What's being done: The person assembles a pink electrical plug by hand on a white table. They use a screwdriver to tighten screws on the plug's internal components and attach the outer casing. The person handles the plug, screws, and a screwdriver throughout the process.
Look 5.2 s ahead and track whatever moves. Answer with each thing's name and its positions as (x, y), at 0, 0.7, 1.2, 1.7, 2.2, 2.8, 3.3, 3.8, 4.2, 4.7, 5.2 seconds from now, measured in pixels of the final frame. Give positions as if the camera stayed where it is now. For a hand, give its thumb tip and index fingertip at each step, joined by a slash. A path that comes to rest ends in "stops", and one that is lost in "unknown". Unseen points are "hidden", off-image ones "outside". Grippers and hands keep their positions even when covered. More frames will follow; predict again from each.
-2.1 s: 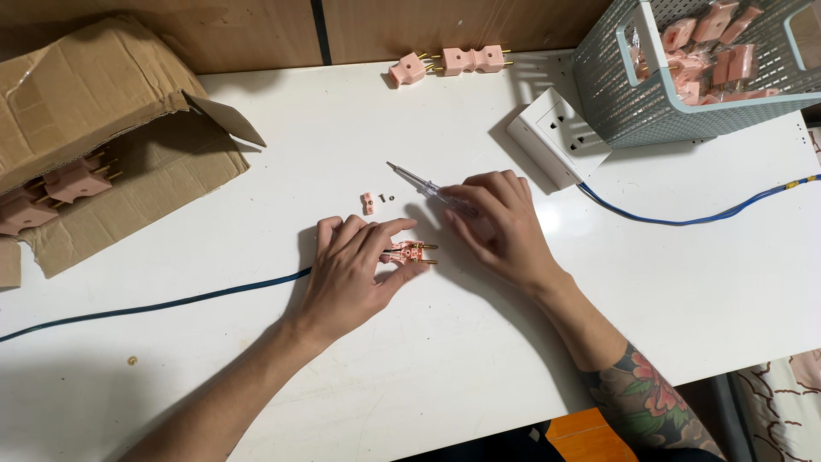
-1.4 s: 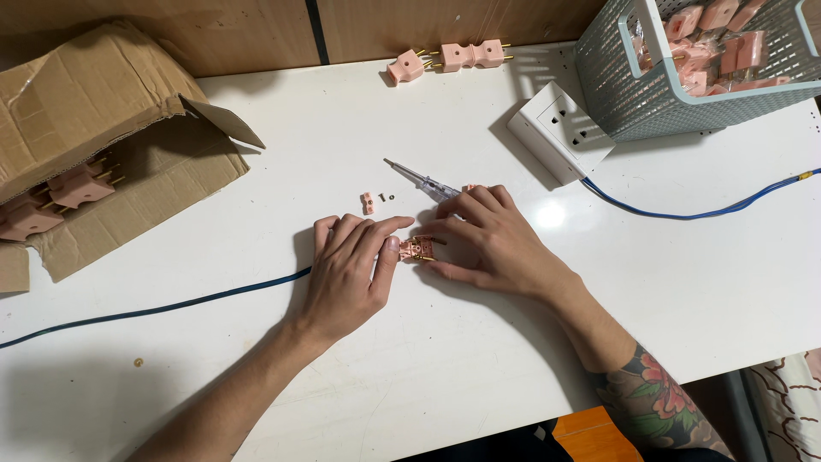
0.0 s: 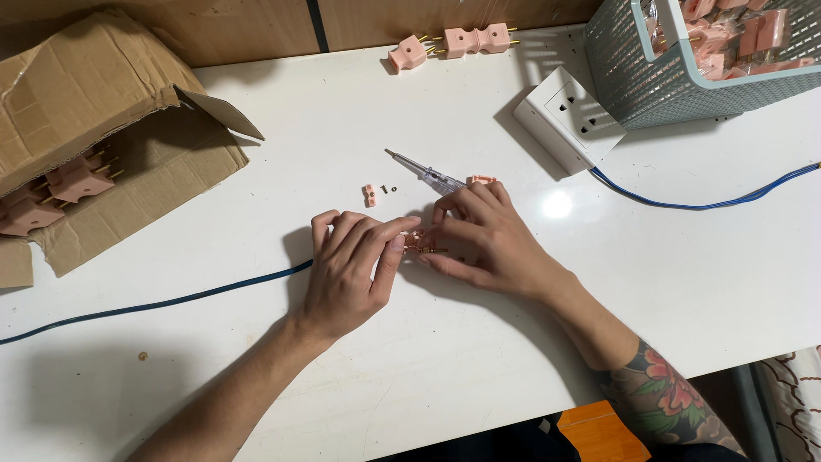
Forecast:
pink plug base: (414, 243) (425, 245) (425, 245) (425, 245) (425, 245) (436, 240) (422, 245) (422, 246) (421, 229) stops
blue cable with stripped ends: (192, 295) (190, 294) (198, 270) (208, 259) stops
brass plug pin: (434, 252) (448, 220) (451, 217) (442, 223) (434, 230) (438, 239) (437, 236) (443, 230) (453, 225) (448, 228) (438, 243)
small brass nut: hidden hidden hidden hidden hidden hidden hidden hidden (423, 281) (423, 281) (422, 243)
left hand: (398, 237)/(418, 217) (394, 223)/(403, 204) (369, 166)/(365, 151) (431, 231)/(437, 240) (416, 236)/(419, 226) (429, 243)/(432, 233) (439, 260)/(432, 221) (422, 251)/(431, 236) (412, 239)/(420, 218) (428, 283)/(427, 260) (413, 252)/(416, 247)
right hand: (423, 258)/(428, 240) (448, 227)/(454, 219) (449, 225)/(453, 213) (436, 236)/(426, 225) (444, 233)/(447, 218) (448, 245)/(449, 237) (448, 240)/(450, 232) (457, 231)/(455, 224) (458, 227)/(458, 219) (459, 231)/(458, 223) (450, 244)/(449, 236)

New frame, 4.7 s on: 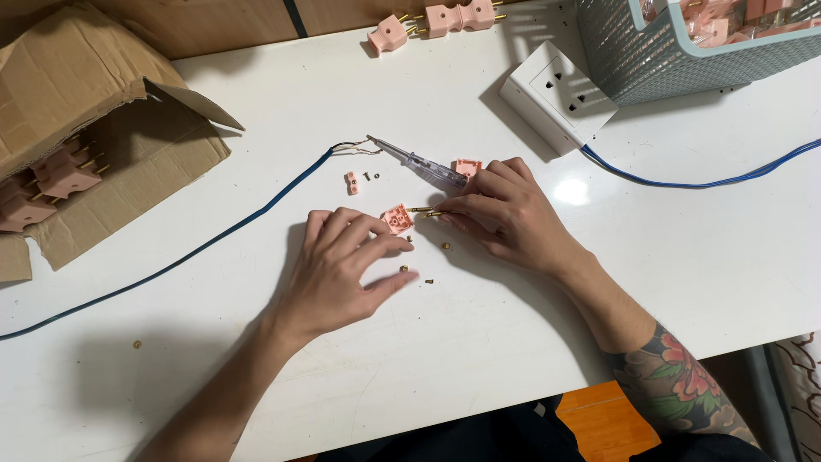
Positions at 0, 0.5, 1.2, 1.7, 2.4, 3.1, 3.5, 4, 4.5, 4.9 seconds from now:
brass plug pin: (431, 214) (421, 229) (407, 230) (399, 213) (404, 216) hidden hidden hidden hidden (400, 217)
small brass nut: (404, 268) (402, 229) (402, 230) hidden hidden hidden hidden hidden hidden hidden
left hand: (411, 270)/(409, 247) (394, 239)/(397, 234) (399, 235)/(402, 214) (390, 219)/(396, 197) (395, 241)/(397, 199) (393, 241)/(395, 189) (394, 243)/(394, 189) (394, 240)/(392, 185) (396, 240)/(397, 191) (390, 239)/(383, 183)
right hand: (442, 217)/(441, 208) (433, 230)/(431, 222) (419, 230)/(411, 221) (414, 215)/(408, 206) (414, 218)/(407, 210) (416, 218)/(408, 213) (417, 219)/(411, 215) (419, 220)/(413, 216) (423, 221)/(415, 215) (437, 210)/(431, 202)

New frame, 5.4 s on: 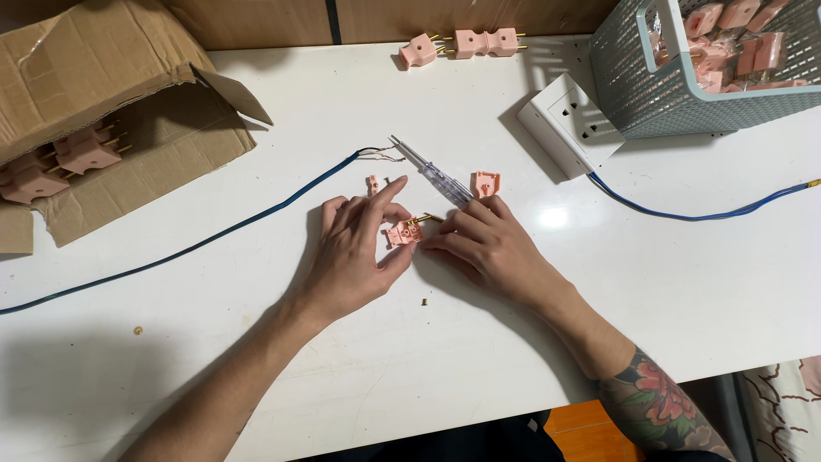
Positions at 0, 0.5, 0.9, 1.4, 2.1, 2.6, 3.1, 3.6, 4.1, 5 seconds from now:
clear-handled screwdriver: (430, 171) (430, 171) (430, 171) (430, 171) (430, 171) (430, 171) (430, 171) (445, 166) (471, 202) (458, 213)
small brass screw: (416, 234) (403, 221) hidden hidden hidden hidden hidden hidden hidden hidden
left hand: (409, 247)/(405, 180) (404, 229)/(406, 226) (413, 260)/(402, 188) (406, 251)/(397, 188) (409, 251)/(397, 186) (406, 252)/(395, 184) (407, 253)/(397, 182) (407, 253)/(400, 185) (413, 248)/(408, 192) (414, 250)/(411, 194)
right hand: (430, 247)/(431, 246) (417, 224)/(414, 219) (418, 216)/(419, 214) (415, 225)/(418, 219) (416, 230)/(421, 218) (411, 232)/(416, 215) (411, 227)/(421, 218) (465, 181)/(464, 166) (491, 200)/(480, 170) (467, 213)/(453, 186)

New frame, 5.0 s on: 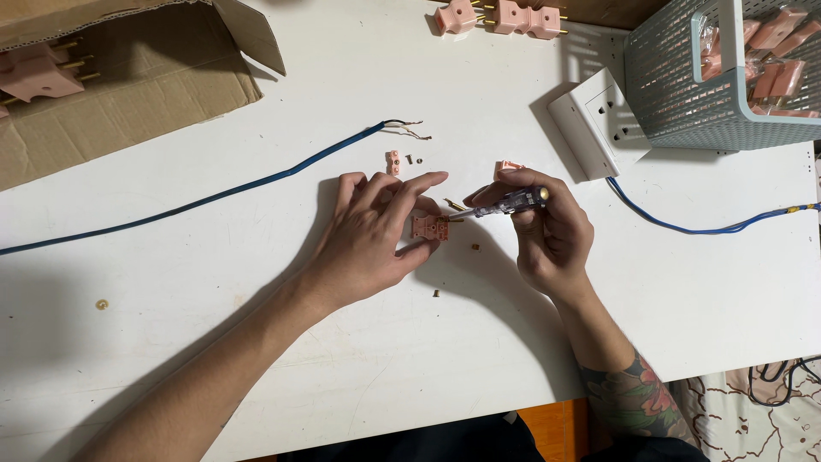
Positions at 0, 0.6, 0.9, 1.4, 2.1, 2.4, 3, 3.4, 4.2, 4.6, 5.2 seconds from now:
clear-handled screwdriver: (496, 207) (478, 212) (480, 212) (480, 216) (484, 214) (486, 213) (489, 214) (489, 212) (503, 217) (512, 199) (475, 157)
right hand: (516, 210)/(499, 177) (488, 225)/(500, 202) (493, 221)/(496, 192) (468, 237)/(491, 203) (500, 237)/(489, 195) (499, 235)/(495, 190) (494, 232)/(494, 191) (492, 219)/(498, 188) (503, 236)/(497, 194) (516, 200)/(529, 176) (481, 182)/(486, 165)

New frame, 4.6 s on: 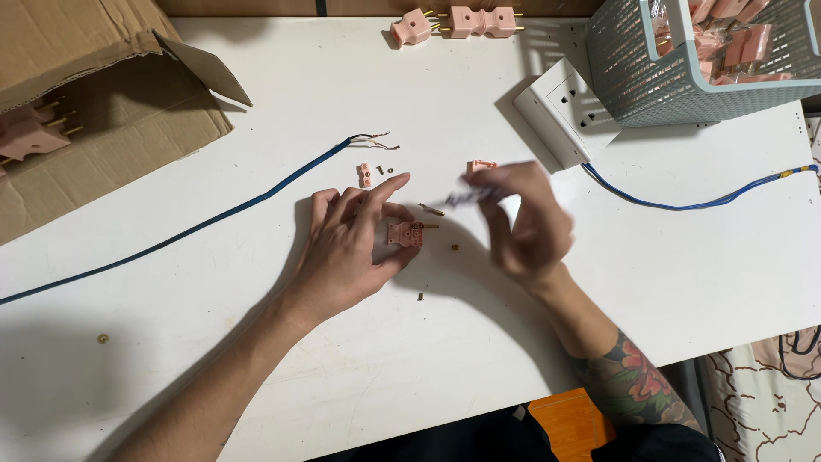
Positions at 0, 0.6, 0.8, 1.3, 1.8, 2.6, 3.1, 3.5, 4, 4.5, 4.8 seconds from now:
clear-handled screwdriver: (464, 199) (434, 161) stops
brass plug pin: (431, 210) (431, 210) (431, 210) (435, 197) (422, 210) (412, 228) (405, 240) (406, 240) (406, 246) (411, 243) (414, 241)
brass plug pin: (428, 227) (414, 217) (422, 215) hidden hidden hidden (408, 230) (411, 225) hidden hidden hidden
small brass nut: (454, 248) (454, 248) (454, 248) (456, 248) (408, 214) hidden hidden hidden hidden hidden hidden
left hand: (414, 247)/(406, 178) (414, 245)/(412, 193) (413, 237)/(421, 223) (460, 251)/(457, 246) (408, 223)/(409, 220) (413, 231)/(429, 195) (406, 249)/(423, 205) (404, 246)/(422, 201) (408, 256)/(421, 198) (404, 246)/(421, 225) (400, 245)/(417, 224)
right hand: (474, 199)/(480, 175) (450, 184)/(451, 167) (444, 202)/(449, 188) (450, 192)/(461, 191) (447, 209)/(444, 206) (431, 231)/(429, 225) (420, 249)/(418, 244) (423, 245)/(422, 239) stops

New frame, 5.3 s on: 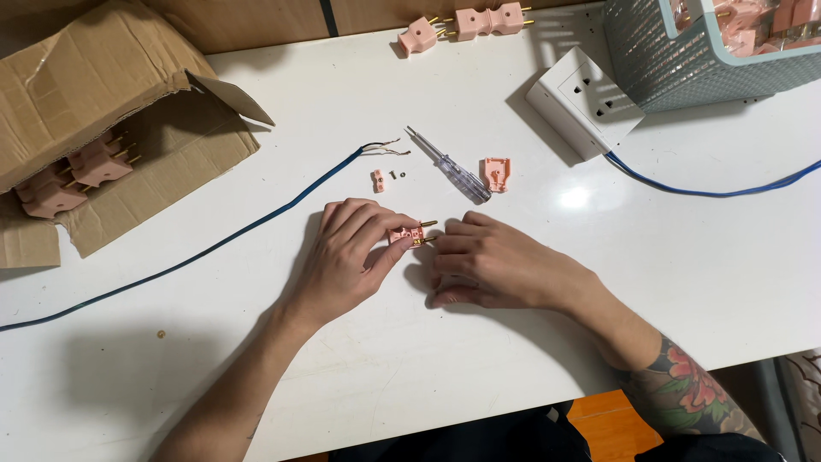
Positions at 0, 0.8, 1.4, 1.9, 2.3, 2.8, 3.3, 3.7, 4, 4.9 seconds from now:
left hand: (413, 240)/(416, 227) (415, 248)/(417, 246) (408, 251)/(398, 228) stops
right hand: (431, 306)/(443, 283) (427, 242)/(427, 240) (420, 235)/(418, 232) (419, 239)/(419, 232) (423, 236)/(423, 230) (422, 238)/(423, 233) (421, 237)/(419, 234) (426, 237)/(423, 231) (425, 238)/(425, 232) (419, 244)/(427, 228)

